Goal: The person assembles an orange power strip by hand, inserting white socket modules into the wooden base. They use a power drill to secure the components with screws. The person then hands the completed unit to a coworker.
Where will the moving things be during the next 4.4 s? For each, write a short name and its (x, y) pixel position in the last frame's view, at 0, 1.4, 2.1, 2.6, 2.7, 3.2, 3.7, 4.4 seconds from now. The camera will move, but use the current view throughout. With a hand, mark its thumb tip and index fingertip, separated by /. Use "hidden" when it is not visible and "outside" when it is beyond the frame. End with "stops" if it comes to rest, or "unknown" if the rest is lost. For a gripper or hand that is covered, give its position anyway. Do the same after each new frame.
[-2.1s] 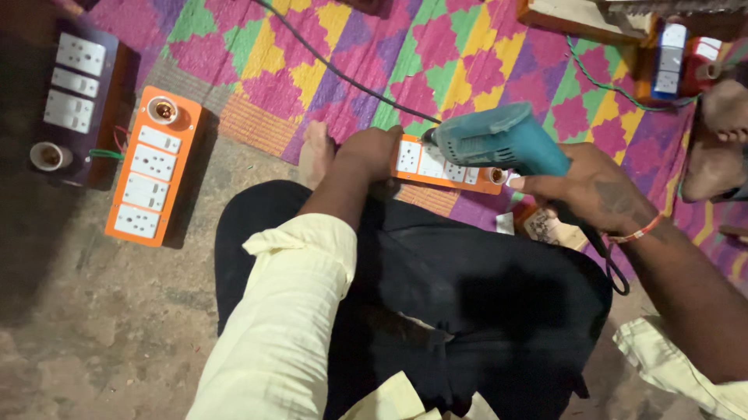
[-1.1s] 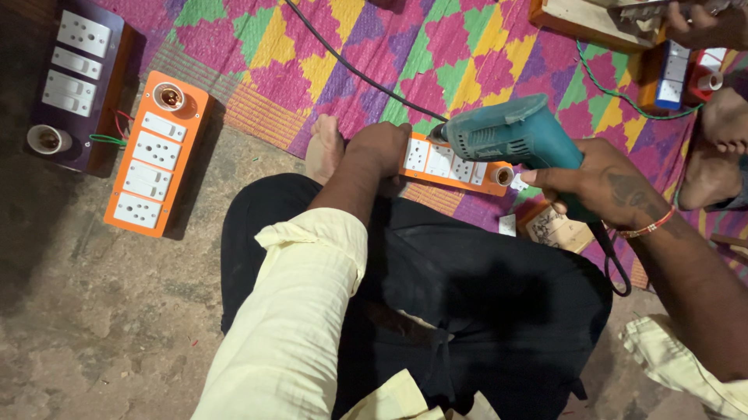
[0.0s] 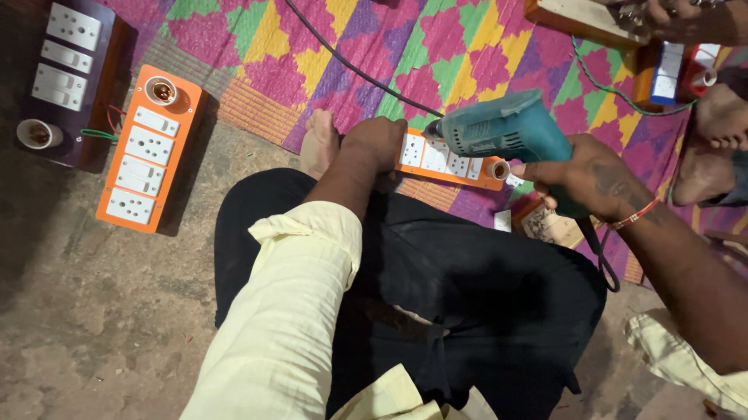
orange power strip: (448, 160) (446, 151) (443, 151) (444, 150) (443, 150) (442, 149) (450, 157) (466, 166)
teal power drill: (505, 128) (494, 180) (492, 180) (483, 179) (481, 179) (481, 178) (520, 197) (666, 297)
left hand: (390, 166)/(396, 136) (390, 167)/(396, 134) (395, 156)/(397, 134) (386, 173)/(395, 135) (387, 174)/(396, 135) (387, 174)/(397, 134) (400, 159)/(401, 132) (421, 183)/(437, 130)
right hand: (517, 172)/(535, 185) (507, 228)/(522, 237) (506, 226)/(519, 234) (492, 223)/(522, 238) (493, 224)/(523, 236) (498, 225)/(523, 237) (535, 246)/(536, 246) (630, 306)/(647, 321)

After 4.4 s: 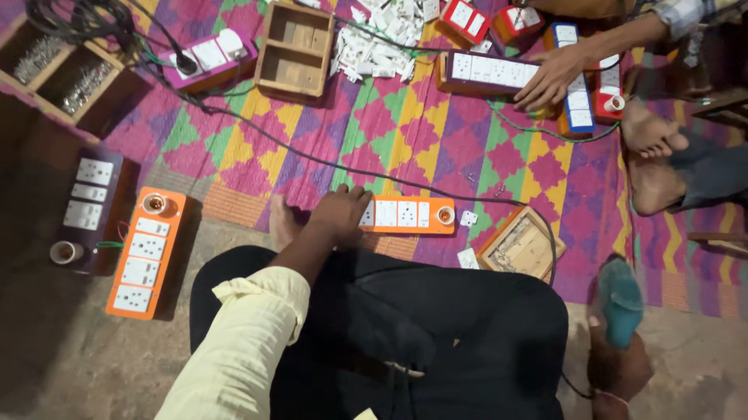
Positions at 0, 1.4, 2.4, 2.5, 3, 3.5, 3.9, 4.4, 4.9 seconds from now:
orange power strip: (399, 215) (235, 175) outside outside hidden hidden hidden hidden hidden
teal power drill: (619, 301) (569, 309) (463, 300) (450, 299) (462, 321) (495, 326) (491, 310) (490, 315) (494, 321)
dark purple power strip: (86, 210) (86, 210) (86, 210) (86, 202) (32, 135) outside (480, 42) (497, 54) (488, 59)
left hand: (363, 236)/(367, 191) (232, 231)/(168, 197) (44, 269)/outside (68, 240)/(9, 231) (35, 177)/outside (361, 61)/outside (530, 82)/(485, 64) (540, 97)/(497, 75) (530, 105)/(486, 87)
right hand: (589, 316)/(612, 330) (248, 253)/(266, 209) (127, 262)/(141, 216) (120, 264)/(133, 217) (186, 296)/(180, 253) (463, 334)/(454, 301) (531, 352)/(528, 323) (519, 358)/(512, 330) (526, 358)/(524, 332)

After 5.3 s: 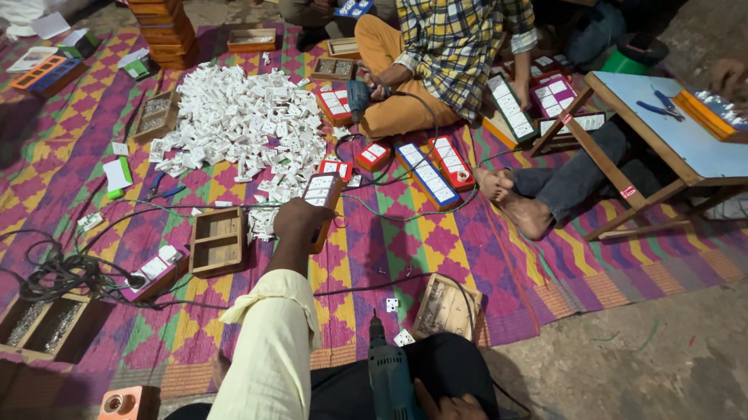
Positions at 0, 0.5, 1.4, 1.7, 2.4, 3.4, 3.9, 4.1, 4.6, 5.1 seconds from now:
teal power drill: (392, 379) (392, 379) (392, 383) (391, 382) (392, 382) (390, 385) (413, 383) (478, 389) (513, 406) (551, 392)
dark purple power strip: (317, 199) (325, 169) (321, 172) (319, 175) (325, 180) (395, 237) stops
left hand: (334, 216)/(308, 214) (341, 203)/(302, 173) (338, 203)/(299, 175) (335, 207)/(297, 180) (339, 212)/(302, 184) (296, 382)/(290, 356) (295, 393)/(291, 365) (294, 396)/(289, 368) (299, 397)/(294, 368) (302, 391)/(297, 364)
right hand: (431, 404)/(416, 379) (438, 395)/(419, 378) (439, 400)/(422, 381) (439, 401)/(420, 381) (438, 404)/(420, 381) outside/(416, 380) outside/(443, 390) outside outside outside/(531, 411)

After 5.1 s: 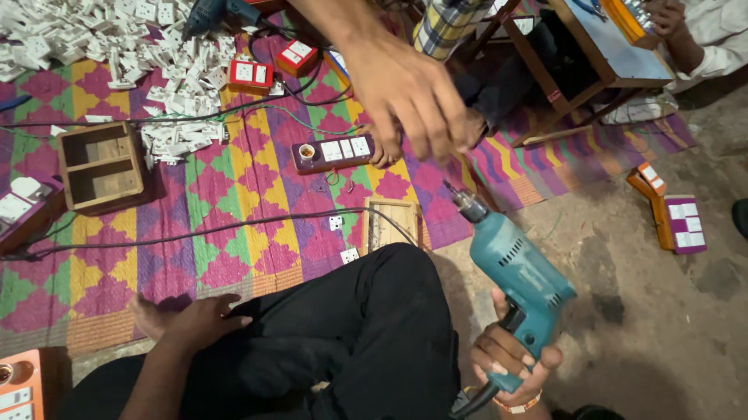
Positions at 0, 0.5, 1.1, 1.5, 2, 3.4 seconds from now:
teal power drill: (521, 276) (516, 297) (513, 336) (484, 299) (422, 77) hidden
left hand: (251, 320)/(240, 294) (248, 319)/(236, 295) (249, 318)/(237, 297) (247, 320)/(236, 297) (243, 321)/(232, 298) (246, 347)/(235, 319)
right hand: (558, 358)/(496, 297) (548, 369)/(492, 310) (522, 400)/(478, 340) (487, 360)/(457, 320) (443, 211)/(469, 176) (390, 334)/(399, 317)

